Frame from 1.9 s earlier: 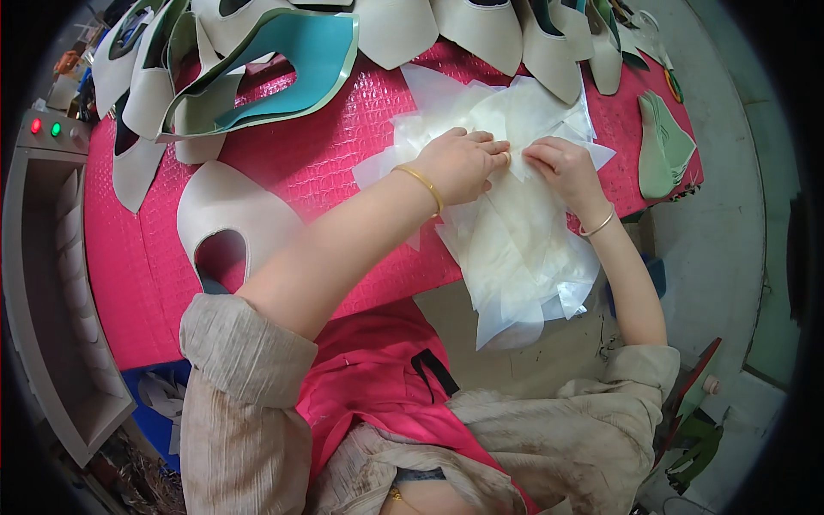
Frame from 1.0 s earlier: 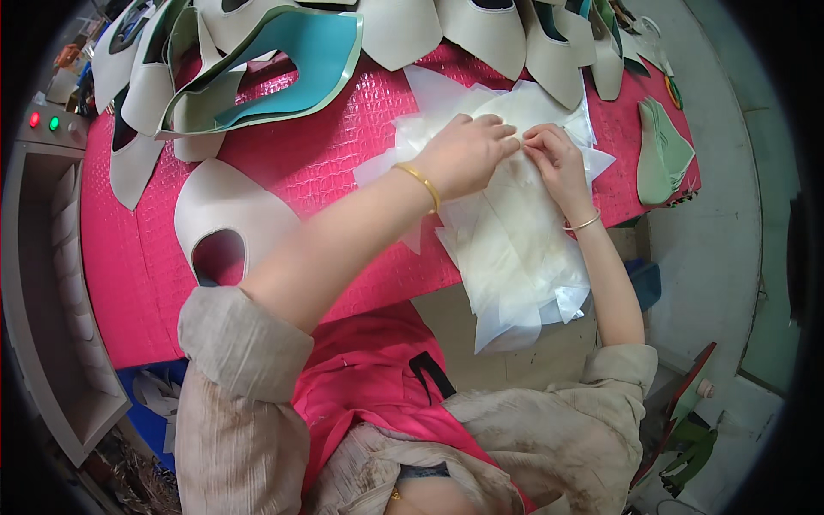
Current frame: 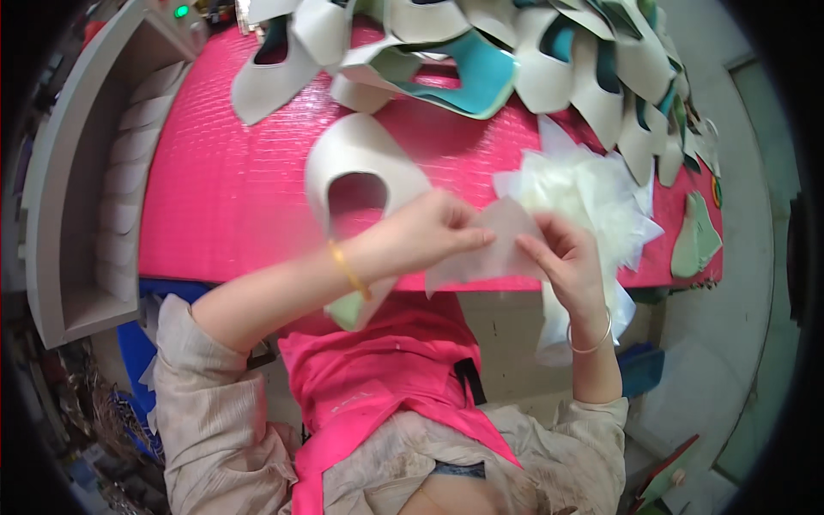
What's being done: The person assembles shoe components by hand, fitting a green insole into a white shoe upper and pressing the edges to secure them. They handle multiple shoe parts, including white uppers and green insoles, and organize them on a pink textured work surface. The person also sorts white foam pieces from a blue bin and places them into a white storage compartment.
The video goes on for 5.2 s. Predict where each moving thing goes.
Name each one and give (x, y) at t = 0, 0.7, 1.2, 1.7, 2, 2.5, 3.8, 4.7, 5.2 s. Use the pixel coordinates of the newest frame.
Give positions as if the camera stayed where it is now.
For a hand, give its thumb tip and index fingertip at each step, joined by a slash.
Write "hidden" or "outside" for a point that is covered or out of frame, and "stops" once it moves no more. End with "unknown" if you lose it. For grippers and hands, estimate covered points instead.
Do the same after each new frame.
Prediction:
white shoe upper with teal and green lining: (364, 167) (332, 251) (339, 257) (355, 255) (350, 251) (334, 264) (223, 192) (213, 173) (213, 173)
translucent white toe reinforcement sheet: (496, 245) (349, 213) (321, 212) (336, 219) (340, 208) (297, 222) (201, 159) stops
left hand: (479, 224)/(468, 232) (308, 243)/(313, 239) (299, 223)/(301, 239) (318, 217)/(313, 180) (335, 218)/(332, 174) (309, 283)/(303, 243) (210, 161)/(207, 145) (221, 35)/(210, 29) (183, 111)/(183, 102)
right hand: (532, 230)/(535, 206) (356, 197)/(354, 207) (348, 189)/(360, 206) (345, 191)/(365, 198) (370, 234)/(374, 207) (328, 232)/(310, 200) (280, 123)/(277, 112) (369, 184)/(350, 159) (372, 176)/(353, 152)

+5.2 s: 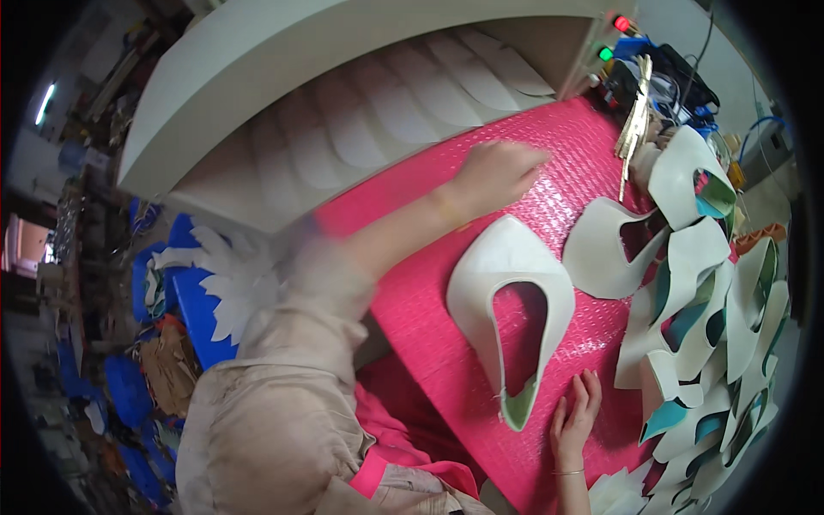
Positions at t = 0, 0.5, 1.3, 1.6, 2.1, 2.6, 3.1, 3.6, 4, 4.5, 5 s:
white shoe upper with teal and green lining: (511, 294) (511, 294) (511, 294) (511, 294) (511, 294) (526, 304) (556, 399) (557, 416) (554, 413) (528, 444) (546, 443)
translucent white toe reinforcement sheet: (509, 245) (509, 245) (509, 245) (509, 245) (509, 245) (492, 256) hidden hidden hidden hidden hidden
white curved heel stiffener: (278, 174) (278, 174) (252, 154) (279, 173) (401, 508) outside outside outside outside outside outside
left hand: (532, 167)/(538, 155) (327, 185)/(323, 186) (299, 144)/(299, 141) (265, 146)/(270, 137) outside (529, 425)/(515, 396) (527, 492)/(561, 473) (525, 483)/(522, 494) (530, 508)/(552, 487) (662, 495)/(639, 473) (672, 513)/(663, 487)
right hand: (565, 401)/(577, 377) (568, 391)/(579, 370) (569, 391)/(576, 376) (471, 449)/(449, 423) (489, 439)/(447, 391) (603, 513)/(615, 488) (564, 512)/(607, 489) outside/(606, 505) (560, 514)/(609, 498) (549, 504)/(633, 497) (568, 488)/(641, 472)

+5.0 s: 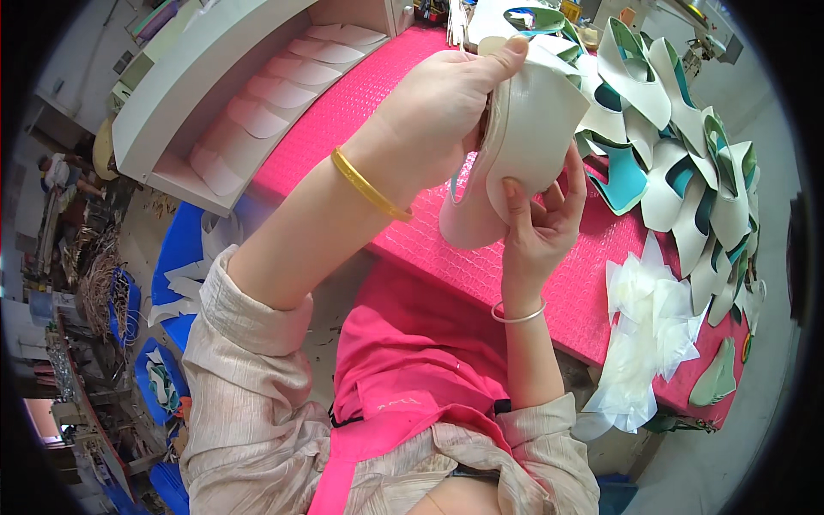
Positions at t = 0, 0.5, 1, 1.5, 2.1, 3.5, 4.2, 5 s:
white shoe upper with teal and green lining: (479, 193) (503, 105) (502, 181) (496, 184) (476, 200) (513, 208) (473, 176) (446, 172)
white curved heel stiffener: (534, 129) (523, 86) (544, 263) (505, 232) (489, 254) (488, 259) (458, 205) (431, 203)
left hand: (526, 49)/(539, 81) (552, 67)/(549, 54) (473, 261)/(485, 247) (474, 278)/(483, 265) (455, 278)/(465, 264) (471, 261)/(475, 261) (422, 162)/(451, 174) (407, 155)/(428, 162)
right hand: (506, 181)/(567, 143) (481, 187)/(496, 164) (547, 271)/(561, 231) (530, 186)/(529, 176) (500, 215)/(500, 206) (513, 208)/(516, 194) (452, 254)/(456, 228) (462, 235)/(450, 236)

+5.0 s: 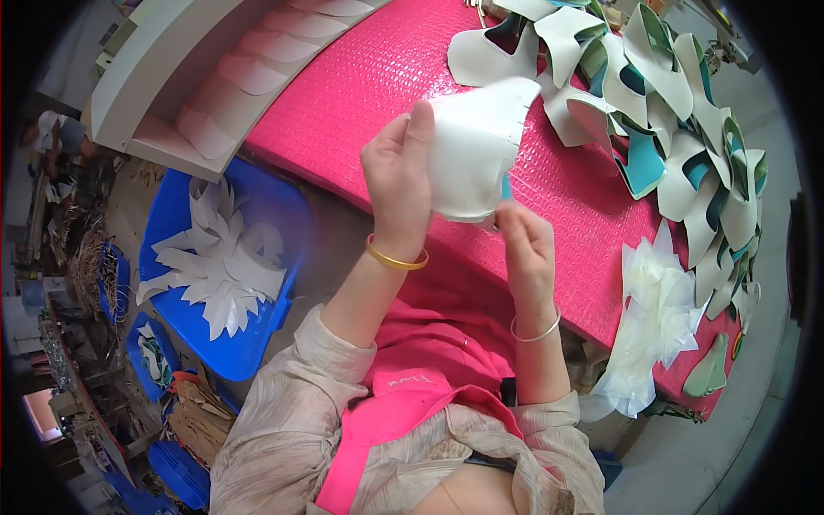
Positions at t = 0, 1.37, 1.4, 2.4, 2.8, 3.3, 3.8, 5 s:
white shoe upper with teal and green lining: (476, 135) (498, 141) (495, 143) (435, 128) (448, 147) (509, 174) (524, 116) (480, 181)
white curved heel stiffener: (463, 170) (517, 193) (515, 192) hidden hidden hidden hidden hidden
left hand: (442, 112)/(461, 123) (519, 252)/(523, 230) (511, 249)/(517, 229) (367, 101)/(356, 100) (325, 64)/(413, 22) (500, 50)/(534, 71) (498, 181)/(523, 171) (424, 233)/(419, 205)
right hand: (496, 208)/(479, 208) (572, 167)/(530, 162) (558, 177)/(520, 169) (519, 102)/(529, 87) (507, 150)/(496, 175) (579, 77)/(574, 69) (595, 92)/(572, 99) (555, 200)/(567, 186)

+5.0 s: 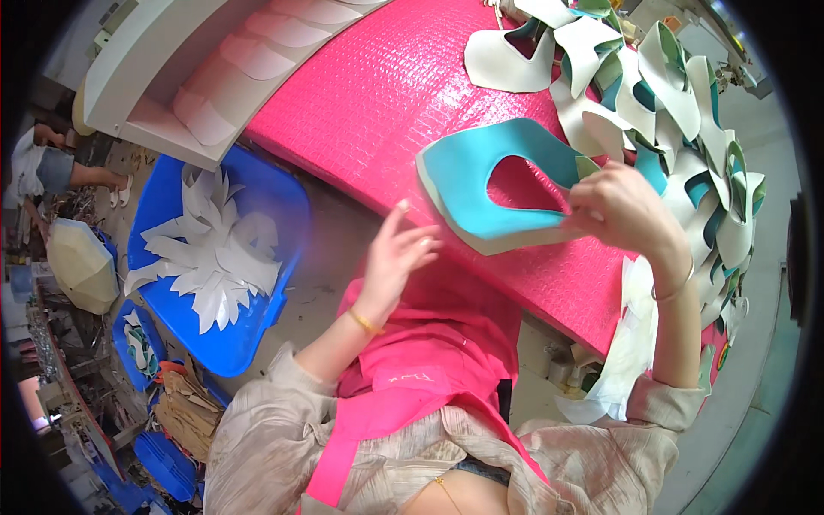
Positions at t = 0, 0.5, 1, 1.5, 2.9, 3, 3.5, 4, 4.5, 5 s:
white shoe upper with teal and green lining: (496, 187) (499, 186) (506, 177) (508, 174) (471, 172) (470, 173) (477, 176) (477, 174) (486, 166) (507, 161)
left hand: (435, 236)/(430, 205) (436, 253)/(436, 222) (500, 218)/(519, 205) (513, 206)/(520, 199) (500, 212)/(481, 206) (498, 211)/(483, 205) (498, 246)/(509, 223) (519, 246)/(529, 225) (539, 246)/(550, 223) (557, 244)/(564, 221)
right hand: (572, 215)/(584, 202) (579, 90)/(527, 106) (567, 225)/(558, 210) (567, 206)/(568, 207) (522, 217)/(525, 201) (522, 218)/(526, 201) (526, 211)/(530, 200) (543, 210)/(540, 200) (554, 208)/(556, 200) (563, 197)/(557, 180)

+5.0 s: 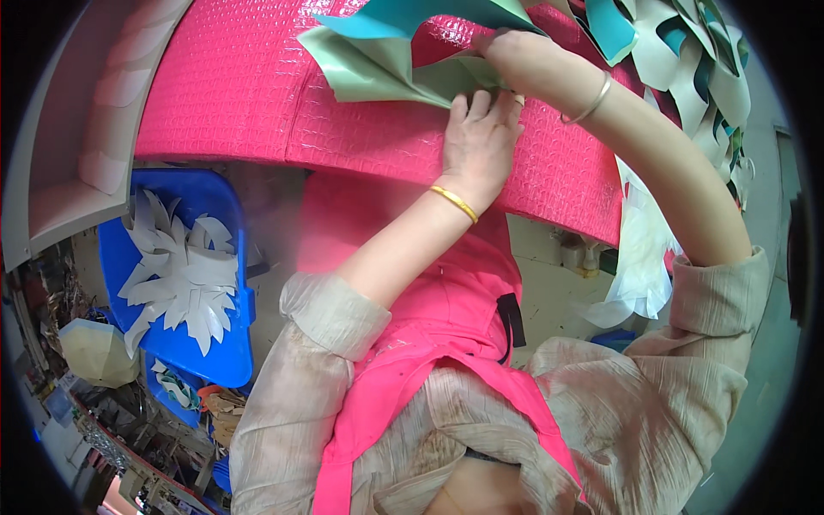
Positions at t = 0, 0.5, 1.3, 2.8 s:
white shoe upper with teal and green lining: (412, 49) (482, 39) (449, 41) (442, 61)
left hand: (515, 126)/(513, 95) (454, 146)/(452, 139) (485, 135)/(488, 111) (393, 172)/(389, 166)
right hand: (503, 68)/(489, 50) (515, 107)/(505, 90) (496, 88)/(494, 73) (428, 118)/(420, 96)

